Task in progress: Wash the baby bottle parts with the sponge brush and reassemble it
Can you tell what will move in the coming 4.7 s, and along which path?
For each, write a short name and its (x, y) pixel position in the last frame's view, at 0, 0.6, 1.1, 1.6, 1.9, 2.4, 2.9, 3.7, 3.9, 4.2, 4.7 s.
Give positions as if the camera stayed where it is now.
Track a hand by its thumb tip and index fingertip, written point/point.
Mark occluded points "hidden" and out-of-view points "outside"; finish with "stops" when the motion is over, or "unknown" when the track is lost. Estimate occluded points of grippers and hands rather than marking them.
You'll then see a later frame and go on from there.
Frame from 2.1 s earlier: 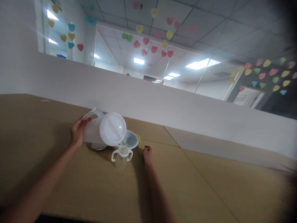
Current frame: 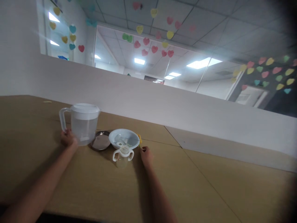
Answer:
yellow sponge brush with green handle: (140, 140) (152, 136) (149, 131) (149, 131) (148, 131) (147, 131) (139, 125) (138, 129) (137, 129) (137, 129) (133, 131)
clear silicone nipple: hidden hidden hidden hidden hidden (127, 127) (131, 124) (132, 123) (132, 122) (132, 122) (129, 122)
right hand: (142, 150)/(142, 148) (148, 146)/(146, 145) (149, 144)/(148, 142) (149, 144)/(147, 142) (149, 143)/(147, 143) (148, 142)/(146, 142) (143, 142)/(141, 139) (142, 144)/(140, 142) stops

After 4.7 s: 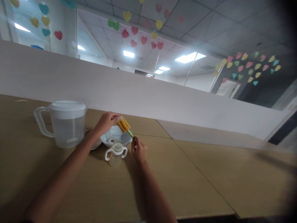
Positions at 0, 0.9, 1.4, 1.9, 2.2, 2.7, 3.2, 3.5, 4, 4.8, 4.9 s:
clear silicone nipple: (120, 118) hidden hidden hidden hidden hidden (87, 146) hidden hidden hidden hidden
clear plastic bottle cap: hidden hidden hidden (114, 125) (120, 119) (121, 128) (93, 137) (91, 138) (89, 139) stops

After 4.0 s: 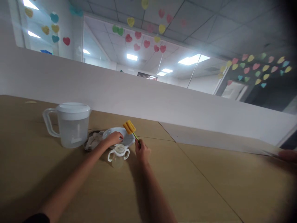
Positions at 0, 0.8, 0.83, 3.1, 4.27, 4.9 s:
white bottle collar ring: (115, 142) (115, 142) (115, 142) hidden (124, 127) (109, 136)
left hand: (121, 139)/(123, 137) (120, 134)/(122, 131) (121, 133)/(122, 129) unknown

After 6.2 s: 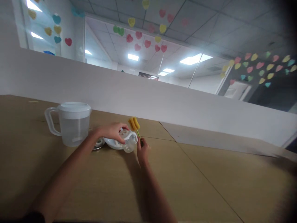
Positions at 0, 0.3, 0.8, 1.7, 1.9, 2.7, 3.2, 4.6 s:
yellow sponge brush with green handle: (135, 125) (135, 120) (128, 125) (127, 131) (132, 137) (141, 136) (138, 145) (135, 135)
clear baby bottle with white handles: (129, 141) (132, 132) (116, 120) (121, 128) (127, 133) (111, 123) (130, 142) (125, 157)
left hand: (125, 143)/(128, 132) (136, 131)/(136, 125) (120, 124)/(121, 115) (122, 132)/(128, 127) (126, 135)/(132, 131) (117, 126)/(121, 125) (134, 134)/(133, 121) (124, 160)/(134, 148)
right hand: (138, 138)/(136, 141) (137, 137)/(135, 141) (134, 141)/(131, 136) (133, 140)/(132, 140) (136, 139)/(135, 141) (147, 142)/(145, 146) (140, 147)/(140, 149) (138, 138)/(135, 135)

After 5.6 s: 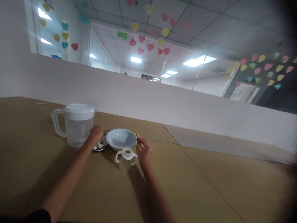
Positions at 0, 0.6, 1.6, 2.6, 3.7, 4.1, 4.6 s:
left hand: (107, 133)/(106, 133) (121, 131)/(123, 129) (124, 132)/(125, 131) (125, 133)/(126, 132) (121, 133)/(123, 133) stops
right hand: (138, 139)/(136, 138) (127, 154)/(123, 149) (115, 163)/(113, 161) (125, 157)/(122, 157) (140, 146)/(141, 144) (137, 149)/(137, 146) (135, 150)/(134, 148)

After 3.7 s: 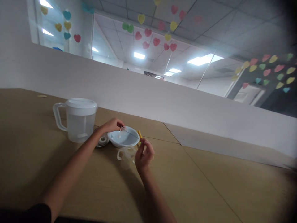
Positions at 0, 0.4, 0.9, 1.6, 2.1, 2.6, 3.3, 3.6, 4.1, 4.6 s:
clear silicone nipple: (123, 129) (123, 129) (123, 129) (123, 129) (129, 133) (132, 135) (132, 135) (134, 137) (133, 136) (119, 132)
thin wire straw brush: (133, 138) (133, 137) (130, 136) (127, 137) (132, 138) (134, 138) (136, 137) (136, 137) (139, 137) (145, 137)
left hand: (123, 130)/(125, 130) (123, 131)/(125, 131) (123, 130)/(125, 130) (122, 130)/(125, 130) (129, 134)/(131, 134) (132, 136)/(135, 136) (132, 138)/(136, 138) (132, 138)/(134, 138) (130, 136)/(132, 136) (118, 133)/(119, 135)
right hand: (142, 145)/(143, 143) (140, 147)/(140, 145) (137, 149)/(136, 146) (133, 151)/(130, 147) (135, 148)/(135, 142) (137, 145)/(135, 138) (137, 140)/(132, 135) (141, 141)/(136, 139) (146, 142)/(146, 142) (151, 141)/(149, 141)

